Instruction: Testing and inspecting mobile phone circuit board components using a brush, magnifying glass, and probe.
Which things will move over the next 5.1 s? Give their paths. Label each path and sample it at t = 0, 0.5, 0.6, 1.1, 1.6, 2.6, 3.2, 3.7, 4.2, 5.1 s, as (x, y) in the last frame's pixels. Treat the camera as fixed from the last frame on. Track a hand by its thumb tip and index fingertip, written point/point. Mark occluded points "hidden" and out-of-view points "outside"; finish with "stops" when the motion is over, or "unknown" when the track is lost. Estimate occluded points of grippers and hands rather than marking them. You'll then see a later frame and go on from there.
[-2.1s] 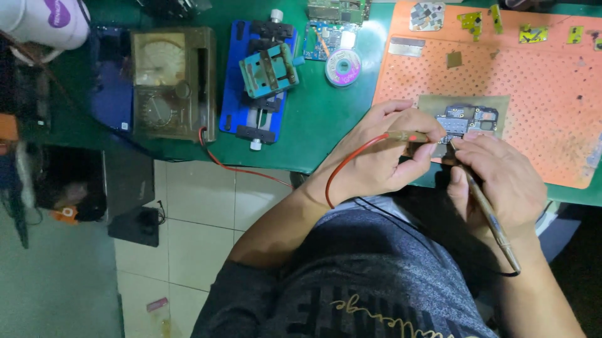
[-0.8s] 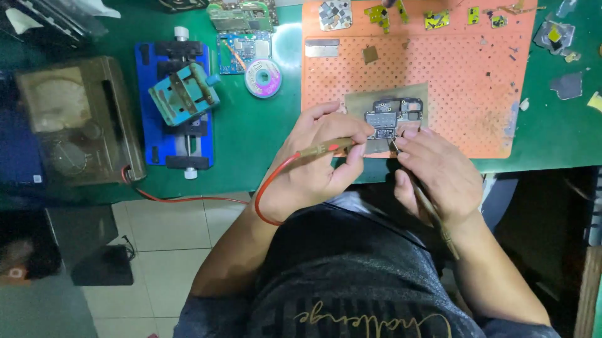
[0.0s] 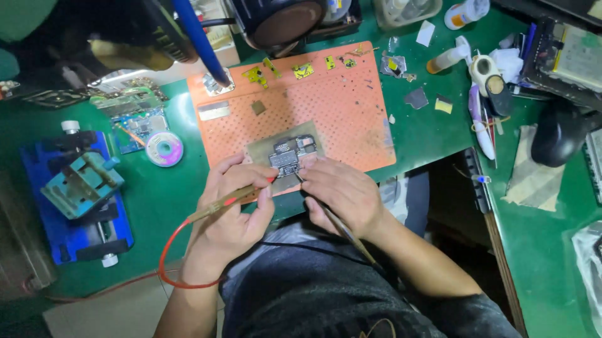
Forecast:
red multimeter probe: (229, 199) (233, 198) (233, 197) (237, 196) (240, 196) (248, 189) (251, 190) (270, 209) (267, 218) (237, 203)
black multimeter probe: (340, 225) (342, 225) (342, 225) (336, 223) (332, 220) (334, 221) (336, 221) (356, 215) (352, 219) (341, 214)
left hand: (266, 188)/(264, 183) (271, 188)/(268, 186) (271, 188)/(268, 186) (270, 184)/(268, 181) (269, 186)/(267, 178) (267, 188)/(268, 182) (268, 188)/(269, 182) (289, 191)/(292, 188) (280, 201)/(287, 193) (276, 185)/(271, 177)
right hand: (309, 202)/(304, 187) (306, 204)/(303, 187) (307, 203)/(302, 186) (302, 200)/(298, 183) (303, 199)/(301, 182) (304, 201)/(303, 181) (306, 199)/(304, 180) (319, 198)/(318, 183) (317, 200)/(315, 186) (315, 202)/(308, 181)

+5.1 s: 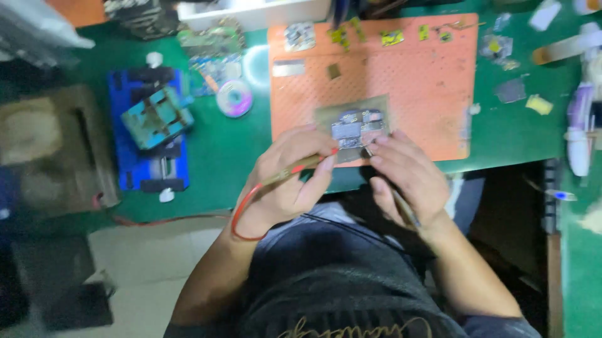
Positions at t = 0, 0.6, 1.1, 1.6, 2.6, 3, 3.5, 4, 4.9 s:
black multimeter probe: (399, 199) (390, 171) (394, 175) (397, 172) (410, 174) (420, 189) (423, 193) (424, 195) (415, 172)
right hand: (373, 182)/(370, 160) (368, 142)/(363, 126) (365, 146)/(368, 133) (366, 144)/(372, 133) (394, 140)/(392, 128) (397, 152)/(396, 122) (389, 161)/(387, 129) (390, 162)/(384, 131) (388, 137)/(384, 121)

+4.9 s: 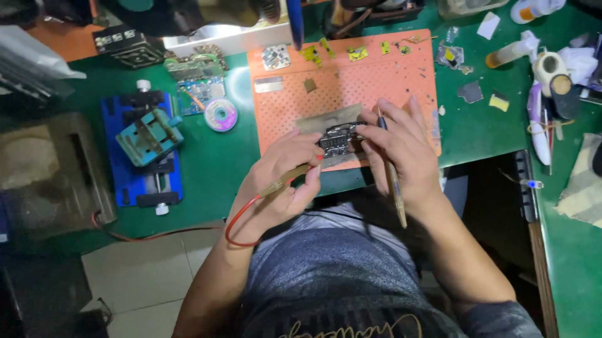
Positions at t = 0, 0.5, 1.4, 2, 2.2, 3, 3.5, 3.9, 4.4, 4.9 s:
red multimeter probe: (290, 176) (260, 176) (292, 170) (285, 172) (284, 172) (288, 173) (292, 172) (294, 170) (291, 174) (294, 170)
black multimeter probe: (391, 171) (378, 182) (393, 211) (376, 206) (375, 206) (371, 205) (372, 212) stops
dark phone motherboard: (342, 138) (372, 153) (332, 138) stops
left hand: (323, 164)/(321, 157) (297, 163)/(293, 160) (319, 163)/(322, 158) (314, 162)/(316, 157) (312, 162)/(316, 157) (313, 162)/(316, 158) (311, 164)/(312, 161) (312, 164)/(313, 161) (311, 164)/(311, 157) (313, 163)/(316, 160)
right hand: (364, 141)/(359, 126) (346, 152)/(365, 138) (364, 189)/(354, 164) (346, 186)/(345, 171) (346, 186)/(344, 170) (344, 182)/(342, 168) (344, 183)/(341, 172) (345, 182)/(344, 171) stops

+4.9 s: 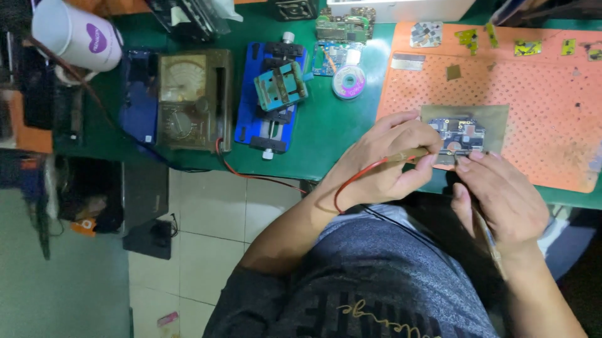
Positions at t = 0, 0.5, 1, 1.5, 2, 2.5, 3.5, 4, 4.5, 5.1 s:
red multimeter probe: (406, 155) (361, 140) (371, 141) (398, 148) (396, 148) (400, 148) (400, 147) (406, 146) (402, 147) (405, 151)
black multimeter probe: (483, 225) (454, 156) (512, 172) (504, 163) (502, 161) (496, 217) (481, 211) (483, 218) (484, 216) (490, 216)
dark phone motherboard: (456, 135) (442, 132) (469, 130) (462, 134) (461, 132) (469, 136) stops
left hand: (430, 154)/(436, 151) (406, 136)/(401, 129) (413, 140)/(410, 132) (433, 148)/(435, 147) (433, 149)/(435, 150) (434, 151)/(438, 146) (434, 150)/(438, 145) (433, 153)/(436, 150) (432, 152)/(439, 146) (436, 153)/(442, 148)
right hand: (460, 183)/(460, 171) (421, 136)/(469, 134) (496, 139)/(514, 150) (466, 150)/(485, 147) (469, 148)/(482, 141) (475, 200)/(472, 168) (459, 181)/(459, 162) (460, 184)/(459, 165) (461, 182)/(461, 164) (467, 183)/(465, 164)

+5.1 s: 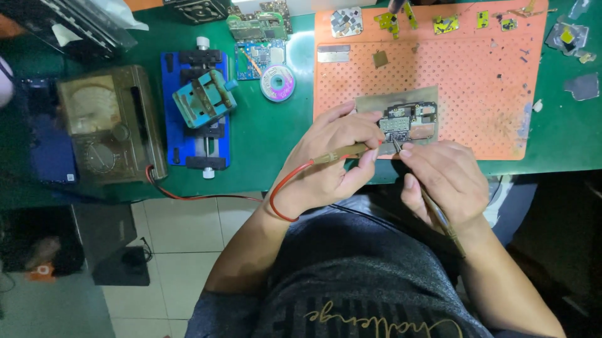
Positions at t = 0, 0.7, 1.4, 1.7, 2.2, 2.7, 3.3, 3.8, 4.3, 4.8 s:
red multimeter probe: (343, 153) (348, 153) (347, 151) (344, 163) (336, 305) (228, 244) hidden hidden hidden hidden
black multimeter probe: (433, 207) (432, 210) (449, 212) (482, 227) (350, 281) (238, 247) hidden hidden hidden hidden
teal clamp fixture: (204, 99) (204, 99) (204, 99) (204, 99) (204, 99) (204, 99) (204, 99) (196, 96) (195, 108) (188, 106)
blue PCB holder vise: (197, 110) (197, 110) (197, 110) (197, 110) (197, 110) (197, 110) (197, 110) (204, 122) (204, 112) (196, 113)
left hand: (374, 150)/(377, 145) (374, 152)/(375, 145) (373, 153)/(376, 150) (373, 158)/(377, 154) (381, 312)/(370, 285) (221, 246)/(232, 242) (292, 159)/(287, 134) (223, 108)/(176, 77) (238, 109)/(155, 78) (225, 101)/(143, 77)
right hand: (407, 177)/(403, 156) (406, 180)/(402, 158) (424, 187)/(421, 157) (463, 189)/(452, 165) (354, 252)/(359, 226) (379, 233)/(364, 201) (411, 190)/(415, 163) stops

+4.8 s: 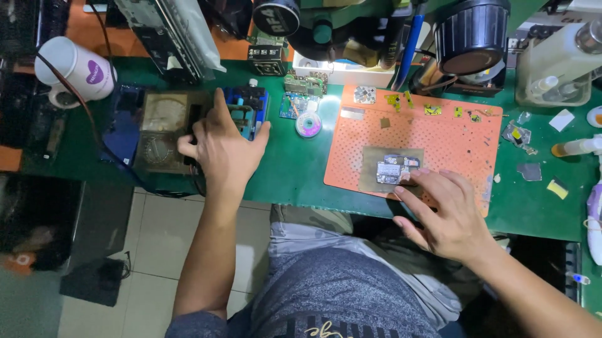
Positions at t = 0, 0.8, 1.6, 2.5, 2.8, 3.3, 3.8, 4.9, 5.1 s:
solder wick spool: (309, 124) (309, 124) (283, 149) (280, 151) (284, 152) (207, 112) stops
light blue circuit board: (299, 106) (299, 106) (299, 106) (300, 86) (301, 100) stops
left hand: (266, 124)/(217, 93) (282, 113)/(282, 99) (306, 152)/(282, 144) (295, 90)/(285, 81) (290, 170)/(292, 143) (221, 123)/(207, 99) (367, 134)/(365, 134) (365, 137)/(360, 140) (366, 140)/(362, 141)
right hand: (397, 217)/(400, 191) (397, 212)/(403, 187) (395, 214)/(400, 187) (394, 213)/(397, 190) (394, 213)/(398, 189) (396, 211)/(400, 187) (398, 206)/(401, 191) outside outside

